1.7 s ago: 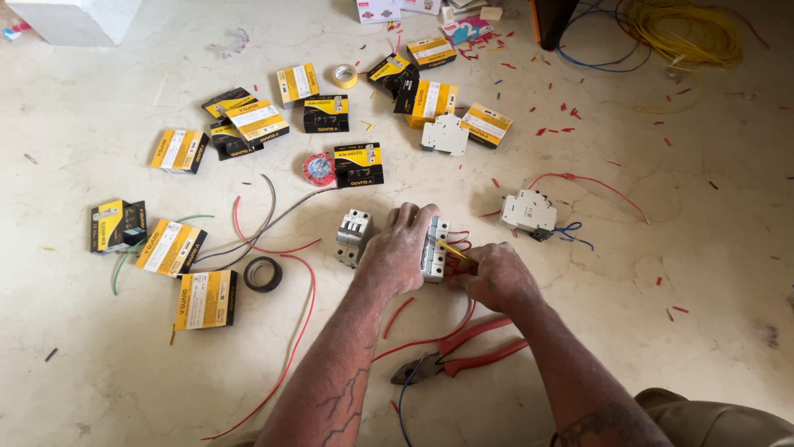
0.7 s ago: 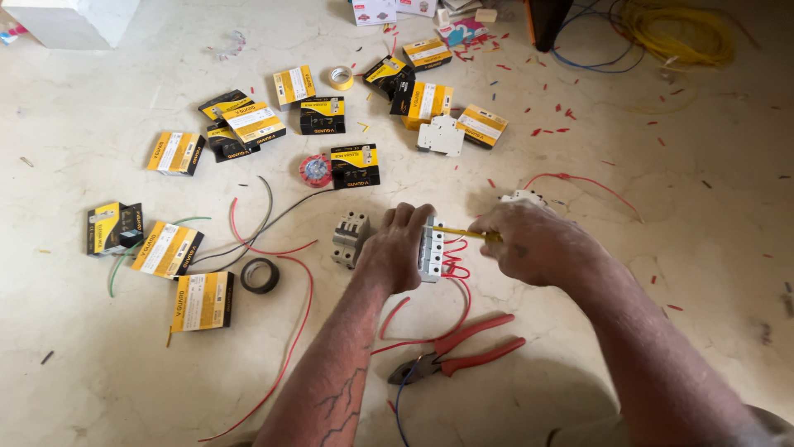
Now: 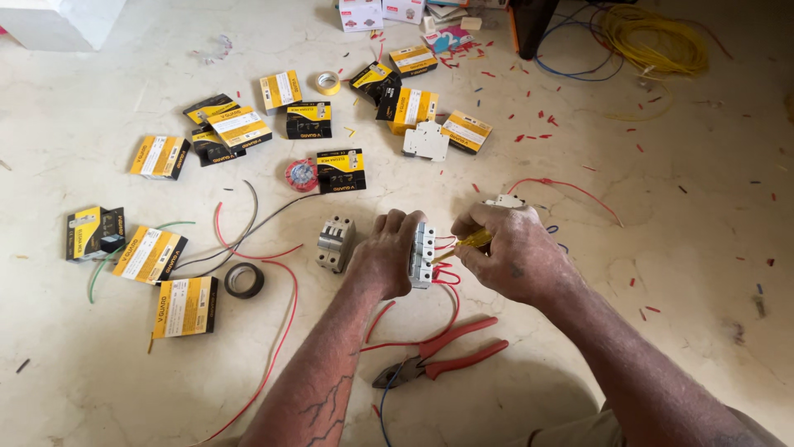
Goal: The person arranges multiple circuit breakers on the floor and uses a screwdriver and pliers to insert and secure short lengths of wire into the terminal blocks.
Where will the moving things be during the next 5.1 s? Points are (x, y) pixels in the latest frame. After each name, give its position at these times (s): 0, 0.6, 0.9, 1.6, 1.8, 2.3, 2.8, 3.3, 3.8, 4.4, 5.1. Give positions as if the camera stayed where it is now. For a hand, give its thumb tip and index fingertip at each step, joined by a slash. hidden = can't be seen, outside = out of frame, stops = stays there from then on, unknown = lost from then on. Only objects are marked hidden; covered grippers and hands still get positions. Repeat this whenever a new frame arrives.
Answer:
yellow screwdriver: (469, 242) (432, 235) (434, 228) hidden hidden hidden hidden hidden hidden (443, 235) hidden
right hand: (460, 251)/(464, 233) (420, 248)/(422, 214) (424, 240)/(429, 204) (436, 239)/(442, 238) (448, 248)/(459, 247) (434, 252)/(444, 247) (461, 245)/(468, 247) (432, 253)/(416, 229) (454, 254)/(446, 240) (463, 232)/(473, 227) (456, 237)/(451, 227)

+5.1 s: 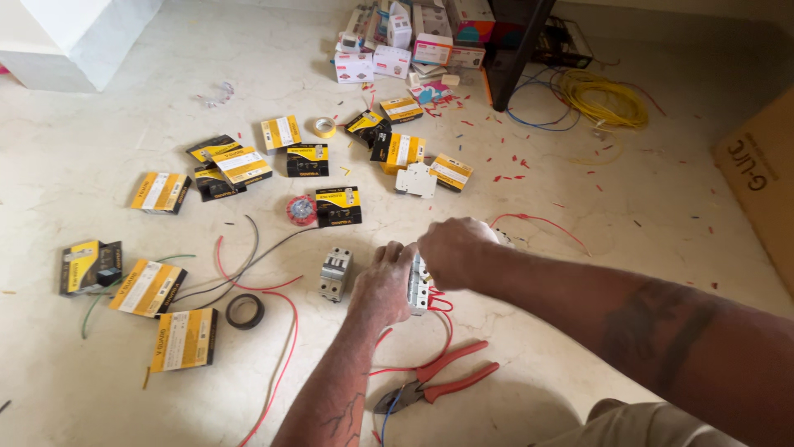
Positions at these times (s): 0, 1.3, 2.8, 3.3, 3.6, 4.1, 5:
red wire lead: (404, 369) (404, 369) (404, 369) (404, 369) (382, 388) (373, 376) (384, 343)
left hand: (401, 304)/(411, 249) (404, 305)/(410, 253) (387, 297)/(422, 250) (381, 302)/(361, 283) (354, 367)/(337, 370) (332, 355)/(322, 361) (350, 295)/(344, 281)
right hand: (449, 272)/(444, 263) (452, 271)/(428, 258) (451, 319)/(446, 316) (440, 308)/(447, 295) (443, 309)/(425, 277) (429, 319)/(403, 284) (436, 297)/(422, 247)

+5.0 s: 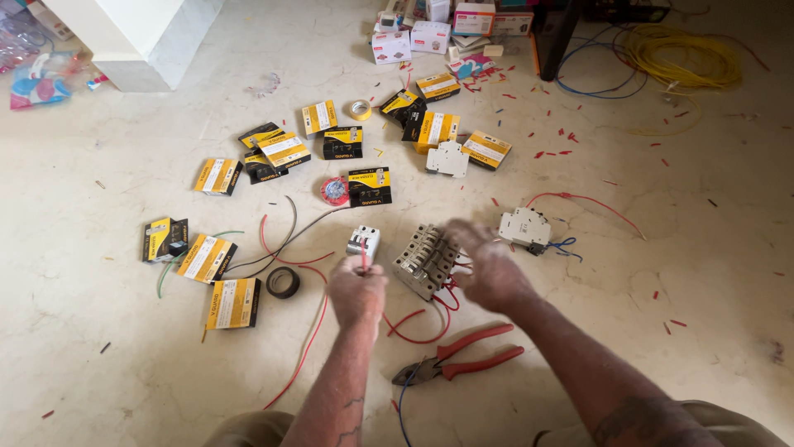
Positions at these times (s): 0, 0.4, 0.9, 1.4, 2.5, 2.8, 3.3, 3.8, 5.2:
red wire lead: (383, 317) (390, 321) (386, 336) (385, 333) (349, 316) (351, 319) (348, 322) (366, 340) (342, 305)
left hand: (374, 271)/(370, 259) (395, 267)/(388, 256) (395, 265)/(395, 263) (397, 252)/(393, 251) (340, 247)/(345, 241) (345, 249)/(346, 246) (357, 233)/(363, 229) (369, 279)/(351, 259) (411, 291)/(409, 239)
right hand: (458, 276)/(443, 225) (466, 286)/(460, 235) (454, 305)/(454, 241) (445, 308)/(458, 243) (456, 290)/(468, 241) (475, 278)/(481, 240) (485, 394)/(449, 331) (483, 319)/(494, 298) (454, 290)/(456, 238)

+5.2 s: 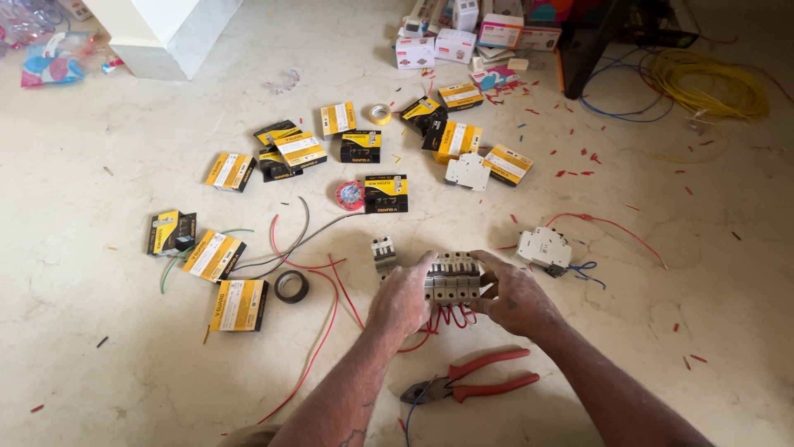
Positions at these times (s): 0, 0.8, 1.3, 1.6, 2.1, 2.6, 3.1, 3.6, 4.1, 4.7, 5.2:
row of white circuit breakers: (452, 277) (455, 276) (462, 274) stops
red wire lead: (361, 323) (361, 323) (361, 323) (361, 323) (381, 324) (368, 314) (369, 283) (369, 286) (384, 289) (392, 260) (385, 251)
left hand: (426, 304)/(427, 250) (432, 302)/(435, 250) (426, 302)/(442, 248) (435, 309)/(442, 246) (452, 355)/(443, 340) (423, 339)/(423, 331) (430, 309)/(429, 315) (424, 322)/(427, 320) (426, 325)/(429, 323) (420, 299)/(424, 307) (413, 286)/(420, 290)
right hand: (472, 307)/(475, 253) (467, 307)/(469, 253) (473, 304)/(480, 254) (477, 313)/(471, 246) (458, 308)/(464, 251) (453, 319)/(462, 247) (453, 323)/(461, 249) stops

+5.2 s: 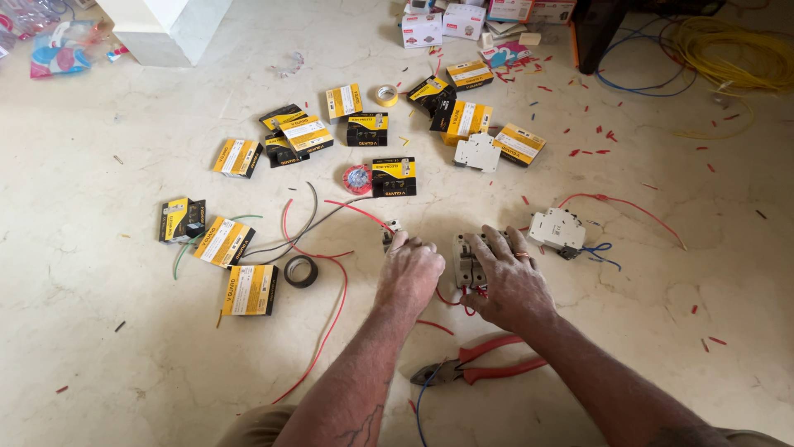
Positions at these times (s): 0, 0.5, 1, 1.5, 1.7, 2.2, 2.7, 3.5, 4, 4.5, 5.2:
row of white circuit breakers: (475, 261) (476, 261) (491, 257) stops
red-handled pliers: (466, 365) (466, 365) (466, 365) (466, 371) (455, 365) (464, 345) (444, 343) (448, 336) (453, 338) (439, 336) (450, 340)
red wire lead: (392, 232) (409, 225) (405, 225) (400, 226) (396, 225) (379, 236) (365, 269) (383, 259) (380, 252) (376, 265) (355, 256)
left hand: (422, 269)/(428, 273) (435, 265)/(436, 270) (431, 265)/(433, 272) (423, 264)/(425, 270) (414, 266)/(417, 276) (422, 278)/(421, 275) (411, 281)/(404, 280) (438, 288)/(437, 289) (432, 279)/(429, 285) (434, 281)/(435, 279) (428, 281)/(430, 281)
right hand: (464, 303)/(466, 234) (464, 305)/(468, 233) (470, 285)/(481, 221) (486, 384)/(474, 359) (477, 386)/(470, 353) (458, 386)/(443, 360) (438, 388)/(426, 358) (433, 347)/(431, 362) (441, 339)/(441, 368) (430, 346)/(417, 353) (437, 335)/(435, 371)

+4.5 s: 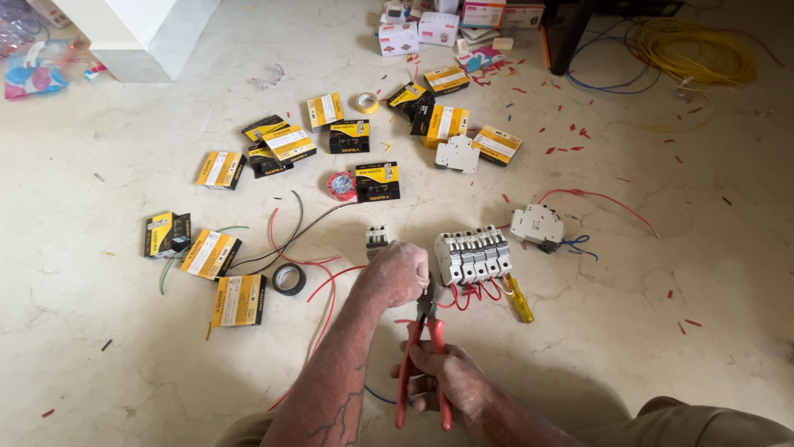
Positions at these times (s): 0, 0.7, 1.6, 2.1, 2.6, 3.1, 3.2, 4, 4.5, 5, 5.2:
red-handled pliers: (426, 334) (436, 336) (415, 353) stops
red wire lead: (359, 267) (336, 260) (407, 228) (426, 241) (362, 318) (413, 294) (413, 290) (377, 289) stops
left hand: (419, 280)/(419, 279) (413, 281)/(414, 280) (405, 273)/(415, 269) (413, 253)/(413, 253) (412, 287)/(410, 279) (400, 282)/(399, 277) (402, 284)/(392, 282) (355, 277)/(356, 282) (349, 256)/(349, 221) (351, 253)/(356, 226) (356, 252)/(361, 227)
right hand: (417, 345)/(406, 352) (424, 333)/(423, 368) (414, 370)/(428, 342) (440, 311)/(442, 307) (429, 285)/(425, 285) (426, 283)/(424, 287) (425, 279)/(424, 283) (419, 279)/(420, 283) (415, 284)/(420, 288) stops

